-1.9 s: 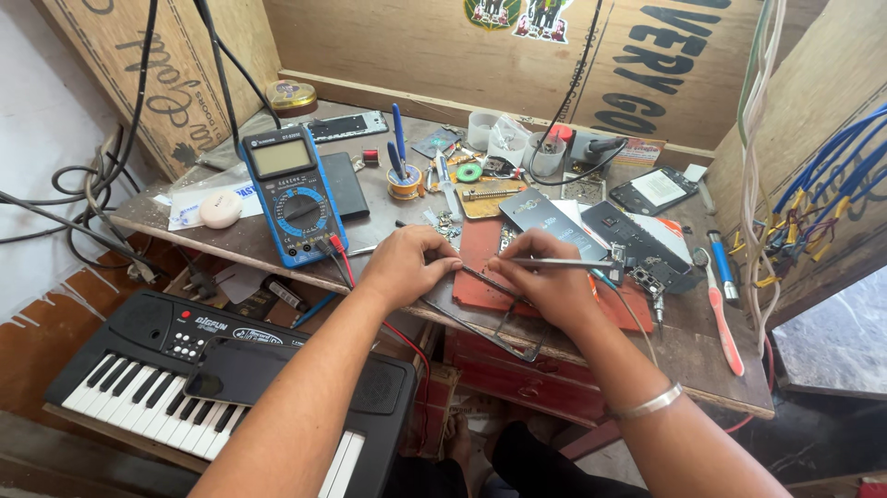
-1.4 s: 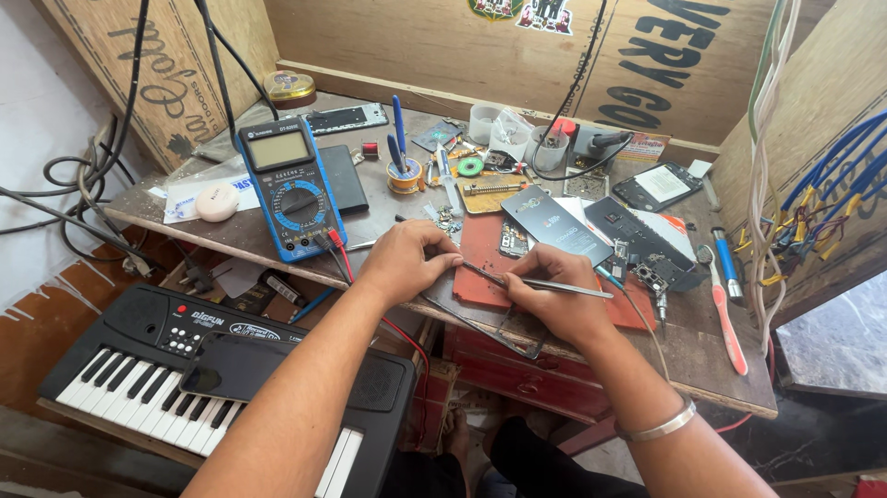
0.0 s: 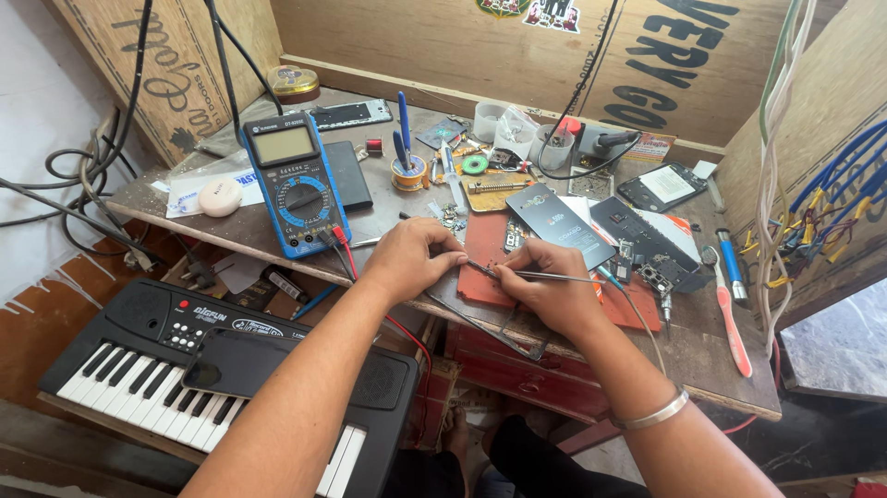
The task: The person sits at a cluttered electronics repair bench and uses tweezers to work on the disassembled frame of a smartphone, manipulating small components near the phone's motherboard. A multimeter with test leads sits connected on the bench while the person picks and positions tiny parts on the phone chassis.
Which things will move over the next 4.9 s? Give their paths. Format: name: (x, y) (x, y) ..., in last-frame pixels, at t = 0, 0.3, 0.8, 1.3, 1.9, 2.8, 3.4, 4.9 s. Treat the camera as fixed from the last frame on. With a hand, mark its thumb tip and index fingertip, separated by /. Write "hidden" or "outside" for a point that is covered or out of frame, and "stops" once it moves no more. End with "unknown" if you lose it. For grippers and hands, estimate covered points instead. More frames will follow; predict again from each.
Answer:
metal tweezers: (543, 275) (535, 270) (546, 271) (536, 267) (546, 264) (537, 261) (565, 257) (529, 268)

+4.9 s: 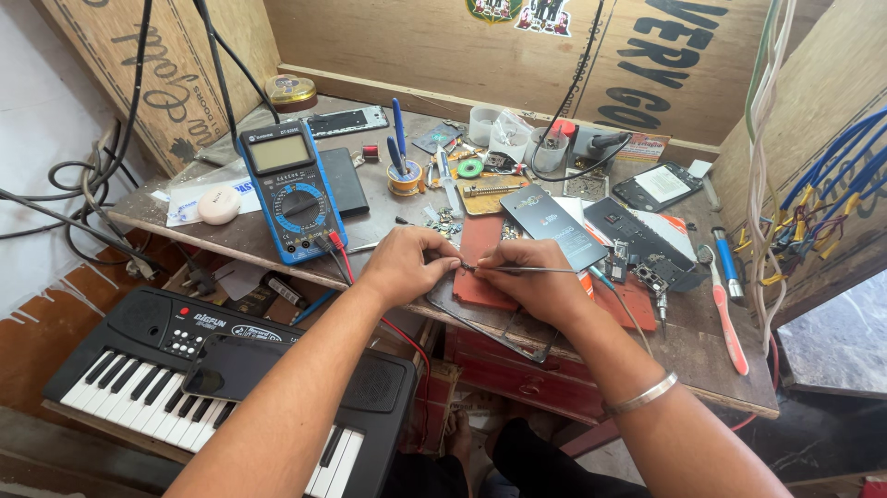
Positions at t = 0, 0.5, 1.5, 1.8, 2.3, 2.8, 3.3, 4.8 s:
metal tweezers: (527, 270) (530, 266) (534, 266) (533, 256) (544, 249) (535, 266) (524, 271) (523, 248)

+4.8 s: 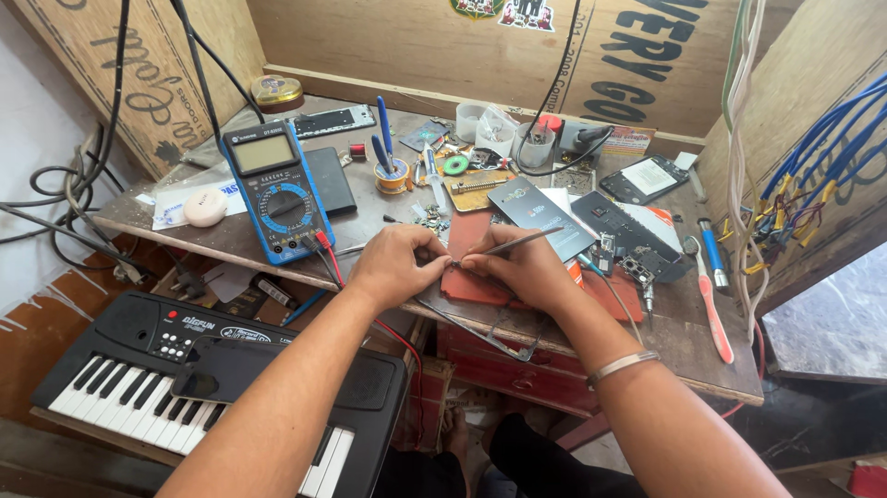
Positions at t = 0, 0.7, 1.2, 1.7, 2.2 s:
metal tweezers: (513, 243) (555, 248) (546, 258) (529, 269) (520, 272)
right hand: (469, 262)/(474, 261) (510, 244)/(504, 238) (500, 244)/(501, 238) (485, 267)/(486, 264) (482, 270)/(480, 262)

